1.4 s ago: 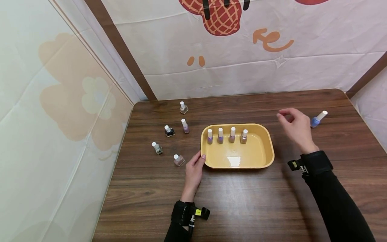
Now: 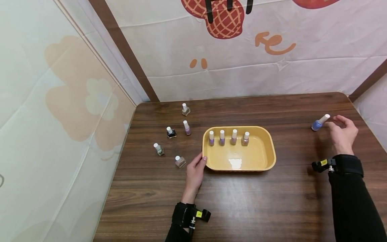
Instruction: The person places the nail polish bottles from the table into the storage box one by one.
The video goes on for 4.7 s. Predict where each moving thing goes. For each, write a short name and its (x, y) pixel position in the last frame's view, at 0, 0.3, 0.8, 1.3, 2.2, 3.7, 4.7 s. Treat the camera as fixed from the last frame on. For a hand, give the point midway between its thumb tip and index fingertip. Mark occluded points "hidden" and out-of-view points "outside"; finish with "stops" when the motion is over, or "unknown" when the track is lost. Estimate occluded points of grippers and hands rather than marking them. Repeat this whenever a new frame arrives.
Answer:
right hand: (322, 119) (317, 117) (311, 116) (309, 117) (308, 120) (309, 118) (304, 119)

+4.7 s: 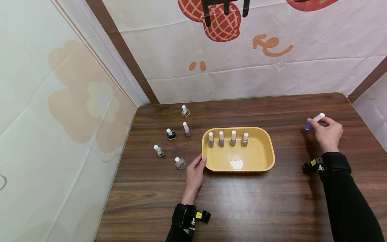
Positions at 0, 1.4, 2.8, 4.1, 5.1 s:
blue nail polish bottle: (314, 122) (287, 123) (268, 128) (259, 135) (257, 138)
right hand: (303, 119) (277, 124) (257, 127) (250, 137) (249, 138)

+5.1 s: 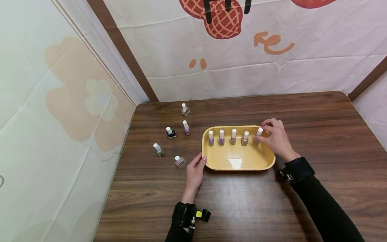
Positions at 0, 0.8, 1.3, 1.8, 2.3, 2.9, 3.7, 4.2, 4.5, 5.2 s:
right hand: (250, 137) (249, 137) (250, 136) (250, 133) (267, 127) (258, 138) (258, 141) stops

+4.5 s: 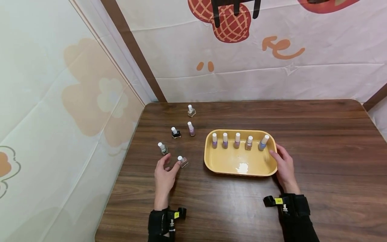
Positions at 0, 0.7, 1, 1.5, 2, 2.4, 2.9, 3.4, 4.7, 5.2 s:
square pinkish-beige nail polish bottle: (183, 161) (182, 160) (182, 161) (182, 161) (183, 160) (182, 160) (183, 161) (184, 161) (192, 153) (199, 152)
left hand: (167, 157) (174, 157) (175, 157) (176, 158) (176, 158) (176, 159) (176, 158) (177, 158) (186, 152) (193, 150)

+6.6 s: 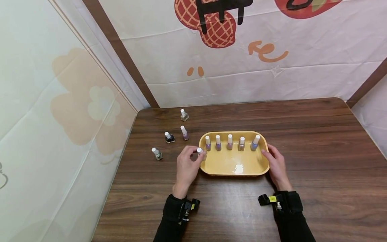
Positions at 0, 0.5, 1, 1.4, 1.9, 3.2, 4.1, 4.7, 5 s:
square pinkish-beige nail polish bottle: (202, 153) (203, 154) (204, 155) (205, 156) (206, 156) (206, 158) stops

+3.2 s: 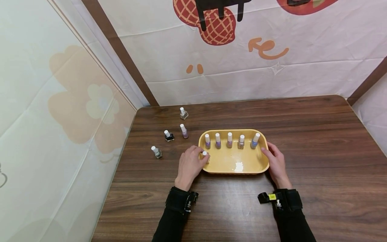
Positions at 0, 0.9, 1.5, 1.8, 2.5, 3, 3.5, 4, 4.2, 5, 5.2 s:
left hand: (198, 154) (198, 155) (199, 155) (197, 150) (165, 144) (144, 149) (145, 150) stops

